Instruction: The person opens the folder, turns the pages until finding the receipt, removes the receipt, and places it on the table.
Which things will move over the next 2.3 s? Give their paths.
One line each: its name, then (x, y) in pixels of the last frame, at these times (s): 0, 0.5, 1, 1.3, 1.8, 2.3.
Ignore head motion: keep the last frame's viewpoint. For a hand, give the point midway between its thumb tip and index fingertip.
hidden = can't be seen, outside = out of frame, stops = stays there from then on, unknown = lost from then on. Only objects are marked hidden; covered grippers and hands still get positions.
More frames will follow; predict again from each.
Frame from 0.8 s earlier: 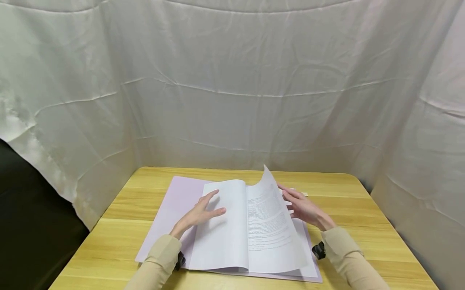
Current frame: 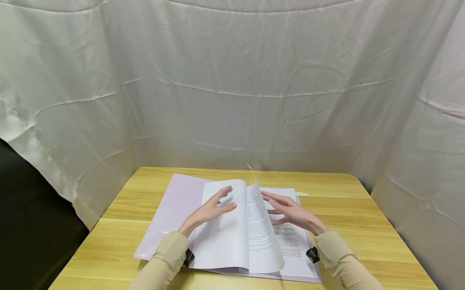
white printed page: (263, 224) (253, 219) (243, 217) (240, 217) (233, 219) (227, 221)
left hand: (235, 196) (239, 192) (236, 192) (230, 194) (223, 197) (214, 200)
right hand: (267, 198) (261, 201) (260, 202) (263, 202) (271, 205) (277, 206)

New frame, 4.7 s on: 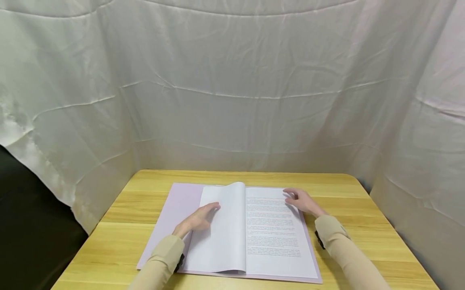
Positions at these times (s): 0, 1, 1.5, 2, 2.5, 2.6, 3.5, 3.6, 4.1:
right hand: (285, 195) (286, 189) (288, 190) (289, 189) (289, 188) (290, 188) (291, 189) (288, 188) (284, 181)

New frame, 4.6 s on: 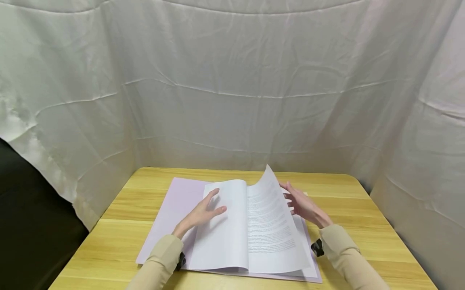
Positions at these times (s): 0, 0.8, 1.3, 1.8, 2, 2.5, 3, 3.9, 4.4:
white printed page: (275, 224) (264, 225) (249, 220) (242, 217) (239, 217) (231, 220) (224, 224) stops
left hand: (223, 198) (234, 193) (238, 191) (234, 195) (230, 196) (220, 199) (212, 203) (208, 208) (210, 209)
right hand: (282, 183) (268, 194) (261, 199) (260, 204) (262, 205) (272, 204) (280, 200) (285, 196) (285, 192)

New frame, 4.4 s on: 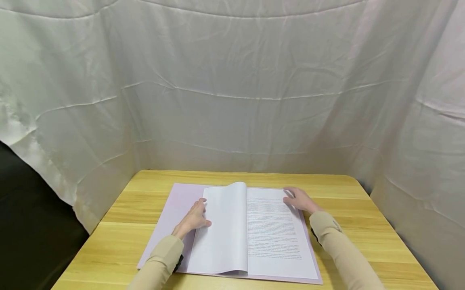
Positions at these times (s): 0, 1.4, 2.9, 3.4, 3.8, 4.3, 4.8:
white printed page: (277, 233) (277, 231) (278, 229) (278, 227) (274, 226) (267, 227) (263, 227)
left hand: (210, 211) (210, 212) (214, 205) (214, 202) (216, 197) (227, 196) (236, 194)
right hand: (285, 193) (291, 189) (285, 187) (285, 187) (283, 187) (275, 194) (266, 201)

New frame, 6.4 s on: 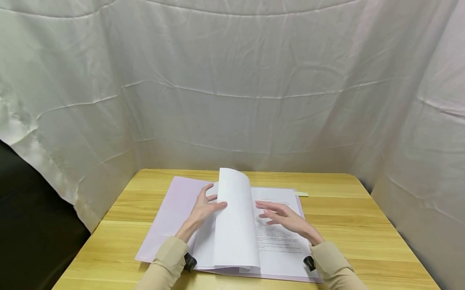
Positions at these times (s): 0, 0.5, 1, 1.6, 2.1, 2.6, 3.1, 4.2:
white printed page: (236, 218) (229, 223) (224, 224) stops
white printed page: (280, 234) (280, 234) (280, 234) (280, 234) (280, 234) (280, 234) (280, 234) (271, 222)
left hand: (221, 194) (213, 199) (213, 208) (212, 213) stops
right hand: (261, 208) (266, 210) (273, 208) (283, 202) (287, 198) (286, 197) (286, 197) (288, 189)

